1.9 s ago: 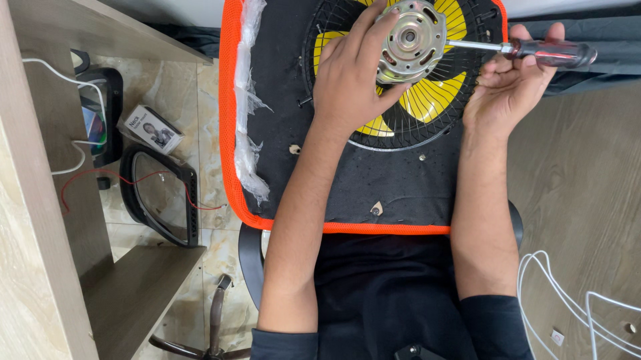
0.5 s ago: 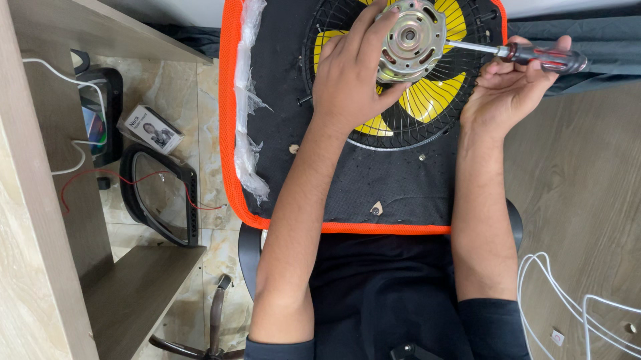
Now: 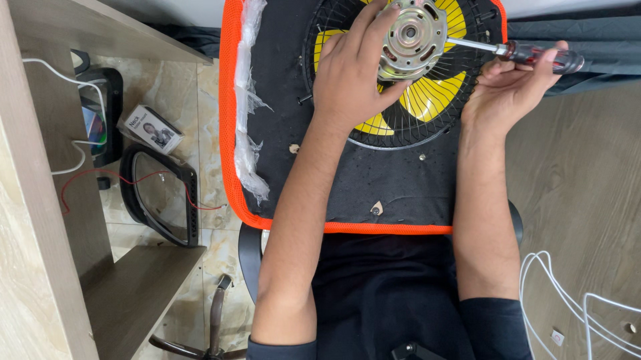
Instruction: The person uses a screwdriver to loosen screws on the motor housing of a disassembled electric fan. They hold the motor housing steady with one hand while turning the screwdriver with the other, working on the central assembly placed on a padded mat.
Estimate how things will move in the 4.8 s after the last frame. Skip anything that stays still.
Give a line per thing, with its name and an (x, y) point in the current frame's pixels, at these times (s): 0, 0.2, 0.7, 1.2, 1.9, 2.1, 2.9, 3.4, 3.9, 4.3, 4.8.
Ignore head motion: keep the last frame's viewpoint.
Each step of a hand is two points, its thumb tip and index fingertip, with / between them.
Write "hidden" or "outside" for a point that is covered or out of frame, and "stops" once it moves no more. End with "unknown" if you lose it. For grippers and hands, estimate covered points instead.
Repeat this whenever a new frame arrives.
red and black screwdriver: (519, 51) (517, 52) (515, 53) (515, 55) (514, 55) (513, 52) (513, 56) (511, 55) (508, 55) stops
right hand: (549, 56)/(558, 40) (544, 57)/(564, 38) (549, 62)/(561, 41) (552, 69)/(559, 42) (551, 65)/(558, 45) (549, 59)/(567, 41) (553, 66)/(566, 44) (547, 63)/(567, 42) (540, 66)/(564, 44) (544, 69)/(558, 47) (547, 66)/(556, 49)

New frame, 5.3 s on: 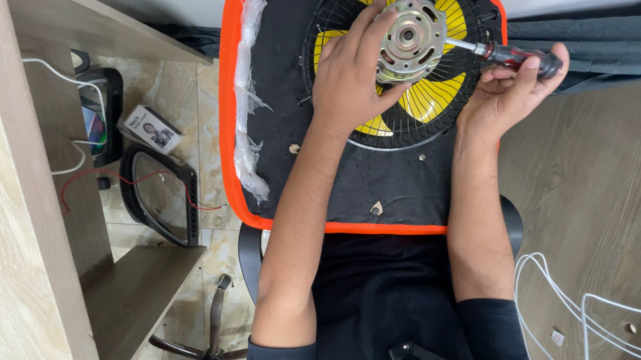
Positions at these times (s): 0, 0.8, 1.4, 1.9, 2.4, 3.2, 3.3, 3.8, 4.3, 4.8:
red and black screwdriver: (505, 55) (505, 50) (504, 53) (504, 55) (502, 60) (514, 84) (515, 82) (510, 94) (502, 103) (511, 93)
right hand: (537, 63)/(558, 45) (541, 62)/(561, 38) (533, 66)/(558, 47) (543, 70)/(552, 52) (549, 71)/(534, 64) (580, 112)/(560, 107) (581, 109)/(560, 105) (590, 114)/(564, 106) (581, 116)/(564, 108) (591, 109)/(569, 95)

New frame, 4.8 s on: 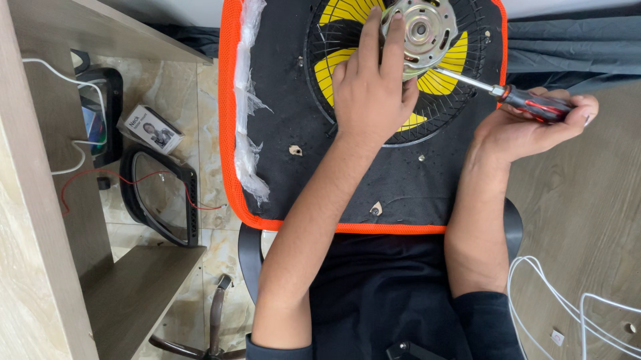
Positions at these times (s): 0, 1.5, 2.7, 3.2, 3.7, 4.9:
red and black screwdriver: (513, 96) (506, 99) (500, 101) (499, 98) (501, 95) (504, 92)
right hand: (593, 112)/(571, 98) (543, 110)/(602, 90) (515, 106)/(598, 99) (523, 99)/(597, 94) (529, 89)/(582, 88) (522, 92)/(577, 83)

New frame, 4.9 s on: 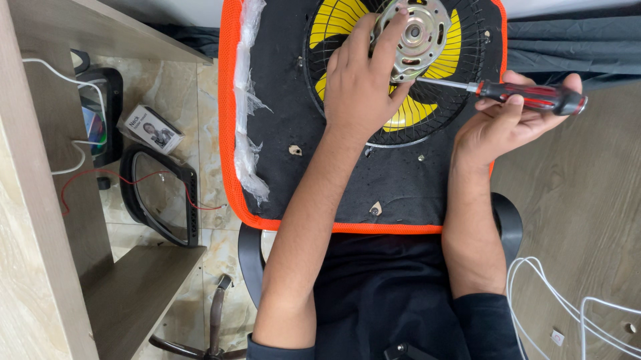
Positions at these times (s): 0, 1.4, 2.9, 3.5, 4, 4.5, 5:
right hand: (519, 92)/(575, 83) (514, 94)/(546, 84) (510, 97)/(541, 77) (505, 86)/(534, 78) (499, 99)/(539, 75) (505, 86)/(532, 75) (499, 95)/(536, 72)

